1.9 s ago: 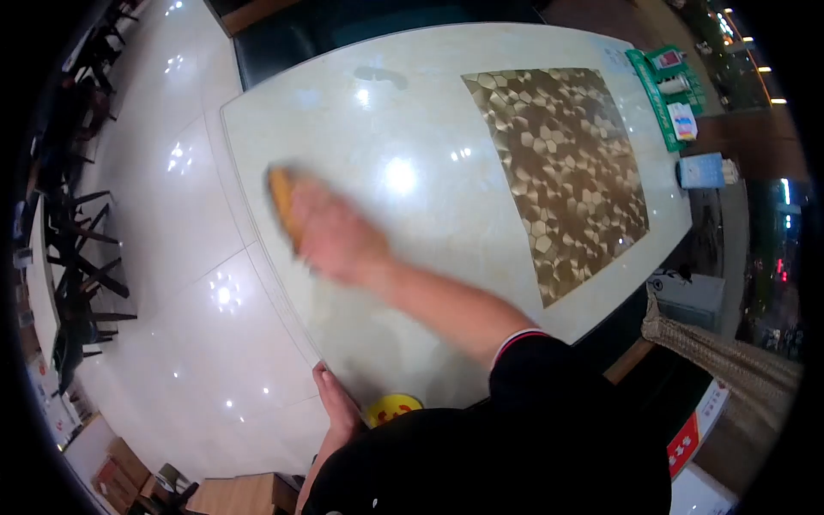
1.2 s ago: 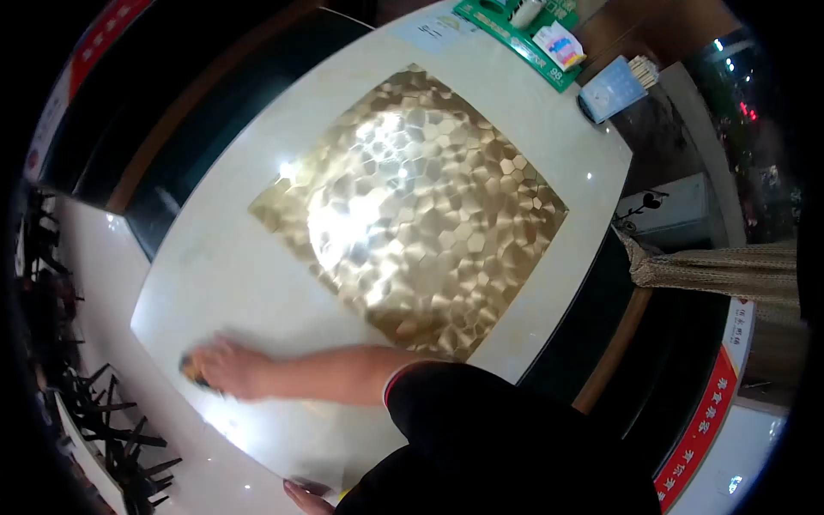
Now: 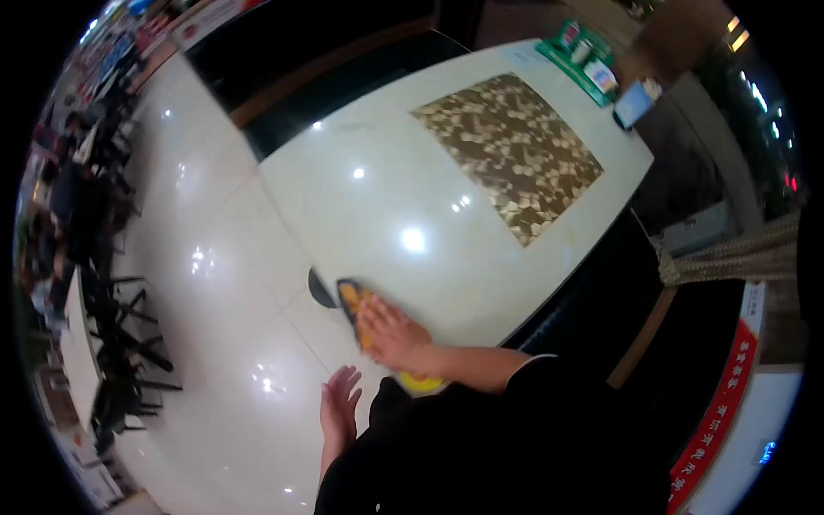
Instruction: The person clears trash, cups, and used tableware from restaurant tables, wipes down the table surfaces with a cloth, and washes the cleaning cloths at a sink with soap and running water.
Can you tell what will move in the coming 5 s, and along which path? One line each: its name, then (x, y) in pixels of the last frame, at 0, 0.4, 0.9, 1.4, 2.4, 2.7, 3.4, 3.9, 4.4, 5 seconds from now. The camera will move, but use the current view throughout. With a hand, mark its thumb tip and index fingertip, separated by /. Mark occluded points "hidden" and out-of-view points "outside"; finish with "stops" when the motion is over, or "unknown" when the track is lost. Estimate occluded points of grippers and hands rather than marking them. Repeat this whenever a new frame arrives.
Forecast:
yellow and dark gray cleaning cloth: (355, 309) (342, 287) (254, 169) hidden hidden hidden hidden (154, 52) (152, 46) (151, 42)
left hand: (322, 384)/(346, 368) (256, 465)/(263, 460) (139, 346)/(142, 344) (105, 248)/(109, 250) (106, 115)/(108, 116) (115, 104)/(117, 105) (117, 79)/(118, 81) (123, 67)/(125, 69) (126, 60)/(126, 62) (127, 59)/(128, 60)
right hand: (367, 349)/(364, 314) (346, 326)/(345, 294) (255, 192)/(251, 174) (180, 202)/(194, 200) (166, 87)/(172, 87) (166, 70)/(171, 71) (155, 62)/(158, 62) (153, 51)/(156, 50) (155, 48)/(157, 48) (150, 40)/(152, 40)

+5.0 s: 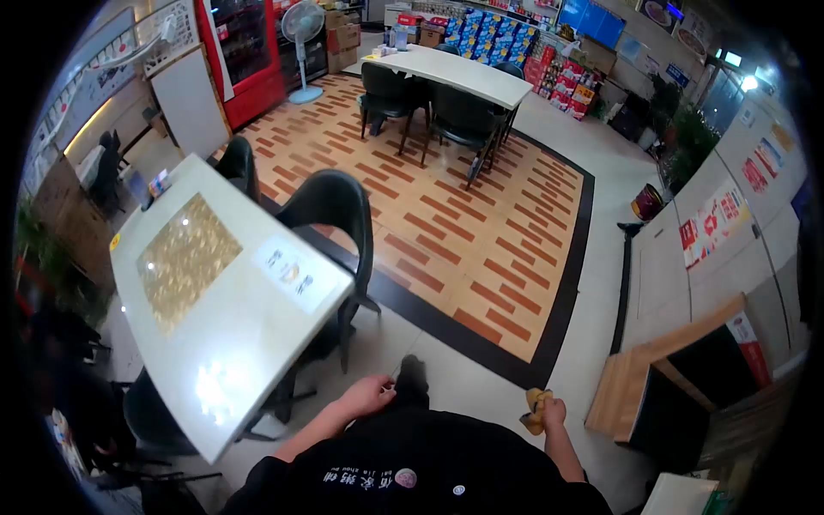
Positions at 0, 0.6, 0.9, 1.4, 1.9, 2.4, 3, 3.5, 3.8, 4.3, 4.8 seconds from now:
yellow and dark gray cleaning cloth: (534, 411) (495, 218) (476, 160) (357, 67) (338, 46) (360, 44) (380, 30) (393, 17) (387, 13) (384, 7) (379, 5)
left hand: (394, 394)/(391, 386) (410, 178)/(407, 180) (370, 151)/(367, 154) (333, 80)/(331, 83) (305, 75)/(303, 78) (315, 47)/(314, 47) (349, 33)/(349, 35) (372, 23)/(371, 25) (370, 22)/(370, 24) (383, 9)/(383, 10) (379, 7)/(378, 9)
right hand: (544, 397)/(542, 407) (510, 242)/(515, 248) (470, 150)/(471, 158) (360, 63)/(361, 68) (342, 43)/(342, 43) (363, 41)/(364, 43) (386, 28)/(386, 30) (394, 16)/(395, 17) (389, 12)/(389, 13) (386, 5)/(386, 6) (380, 1)/(380, 2)

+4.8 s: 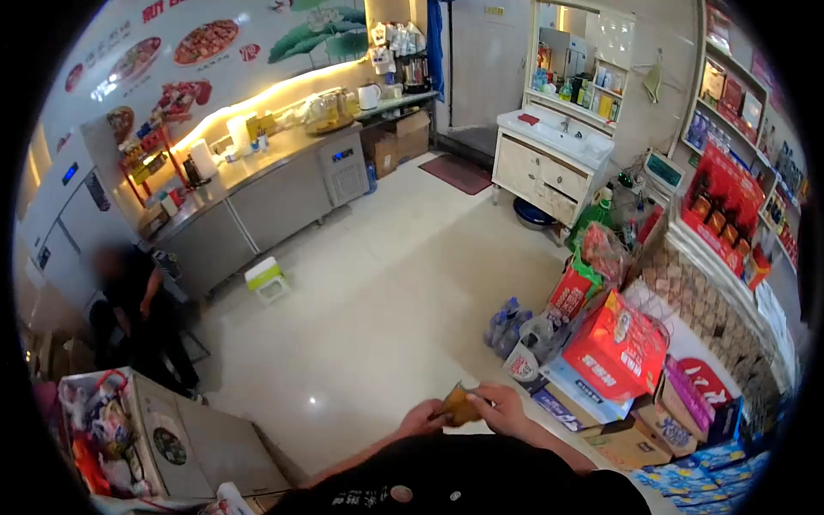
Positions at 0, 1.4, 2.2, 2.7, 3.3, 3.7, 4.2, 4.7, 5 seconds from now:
yellow and dark gray cleaning cloth: (460, 407) (536, 126) (552, 144) (553, 145) (543, 152) (552, 146) (553, 141) (552, 140) (546, 137)
left hand: (450, 417)/(447, 413) (512, 112)/(513, 114) (540, 144)/(545, 143) (546, 143)/(546, 144) (536, 150)/(536, 150) (544, 139)/(542, 143) (556, 139)/(557, 142) (550, 145)/(553, 146) (544, 128)/(546, 132)
right hand: (470, 406)/(470, 405) (569, 135)/(568, 139) (567, 119)/(572, 122) (568, 126)/(570, 123) (551, 157)/(553, 158) (566, 151)/(567, 155) (557, 139)/(559, 142) (551, 133)/(552, 135) (557, 145)/(556, 147)

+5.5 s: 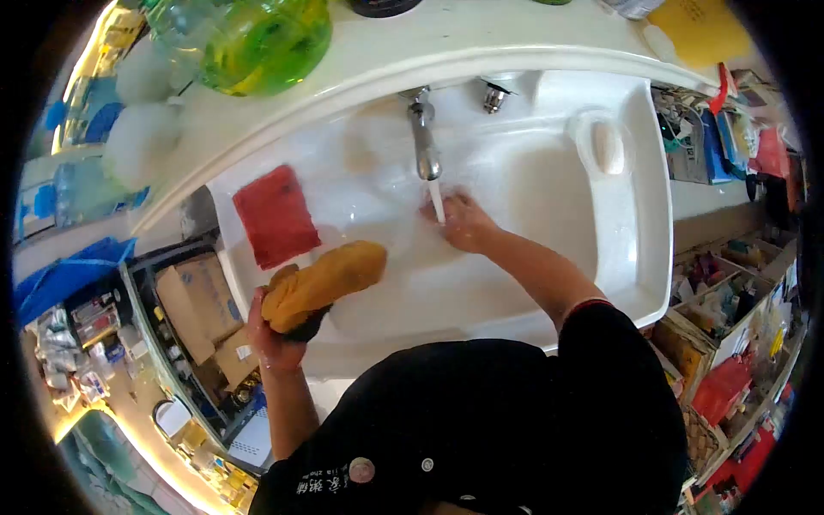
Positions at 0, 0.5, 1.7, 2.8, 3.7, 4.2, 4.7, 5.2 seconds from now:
yellow and dark gray cleaning cloth: (322, 286) (305, 319) (420, 242) (439, 214) (422, 225) (419, 211) (432, 216) (423, 229)
left hand: (257, 291)/(285, 271) (257, 323)/(288, 298) (352, 264)/(345, 251) (386, 241)/(388, 223) (415, 213)/(434, 215) (376, 230)/(371, 227) (412, 198)/(433, 200) (421, 213)/(441, 211)
right hand: (440, 230)/(428, 210) (383, 248)/(370, 213) (500, 246)/(505, 235) (481, 200)/(486, 195) (404, 241)/(418, 227) (454, 187)/(452, 183) (416, 223)/(429, 207) (402, 251)/(417, 235)

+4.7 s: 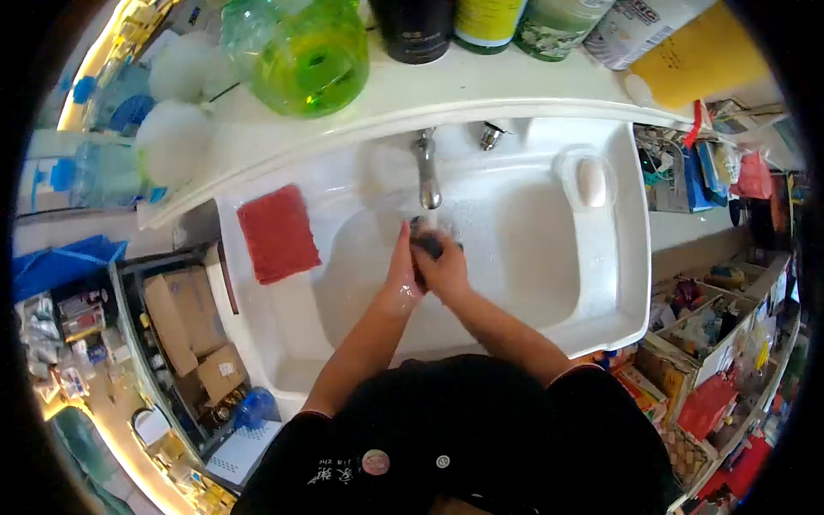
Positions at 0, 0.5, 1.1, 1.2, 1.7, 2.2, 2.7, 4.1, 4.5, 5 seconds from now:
yellow and dark gray cleaning cloth: (425, 245) (415, 256) (423, 231) (425, 236) (442, 248) (431, 260) stops
blue pump soap bottle: (106, 174) (106, 174) (106, 174) (106, 174) (106, 174) (106, 174) (106, 174) (429, 424) (418, 407) (477, 397)
left hand: (411, 225)/(430, 228) (417, 240)/(436, 239) (380, 247)/(377, 229) (376, 249)/(375, 233) (377, 270)/(365, 244) (399, 317)/(397, 306) (134, 197)/(95, 218) (493, 405)/(521, 359) (485, 385)/(503, 354) (514, 391)/(542, 355)
right hand: (413, 249)/(425, 234) (400, 274)/(414, 259) (481, 237)/(481, 221) (487, 239)/(485, 225) (499, 210)/(495, 190) (408, 127)/(396, 117) (435, 172)/(450, 129) (458, 374)/(475, 298) (448, 355)/(468, 297) (494, 357)/(527, 299)

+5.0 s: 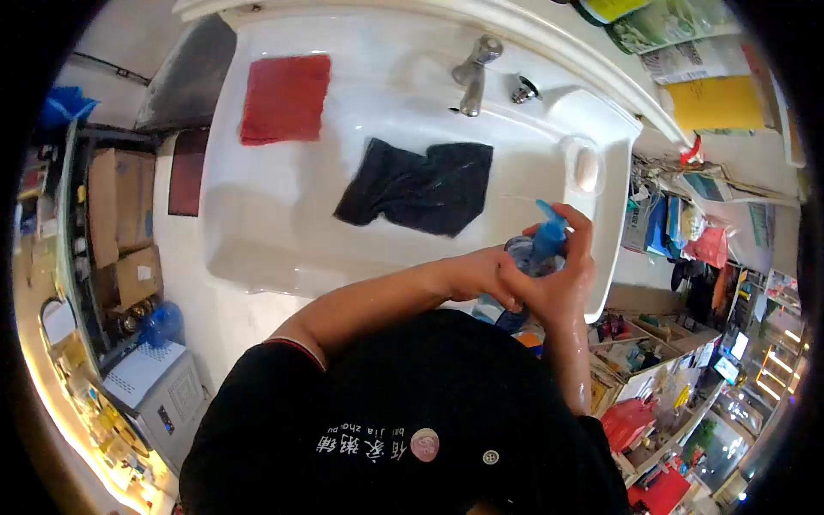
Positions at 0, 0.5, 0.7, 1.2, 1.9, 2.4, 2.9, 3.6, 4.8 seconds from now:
yellow and dark gray cleaning cloth: (417, 187) (417, 187) (417, 187) (417, 187) (417, 187) (417, 187) (422, 184) (425, 176) (435, 174)
blue pump soap bottle: (524, 270) (595, 280) (595, 293) (552, 295) (197, 20) hidden hidden hidden hidden
left hand: (507, 314)/(536, 285) (565, 329)/(600, 279) (565, 341)/(600, 285) (540, 345)/(570, 272) (284, 22)/outside unknown
right hand: (512, 257)/(561, 202) (573, 268)/(631, 229) (571, 285)/(631, 237) (527, 291)/(584, 221) (520, 222)/(545, 162) (501, 201)/(492, 186) (451, 231)/(449, 224) (469, 169)/(464, 169) (436, 190)/(438, 191)

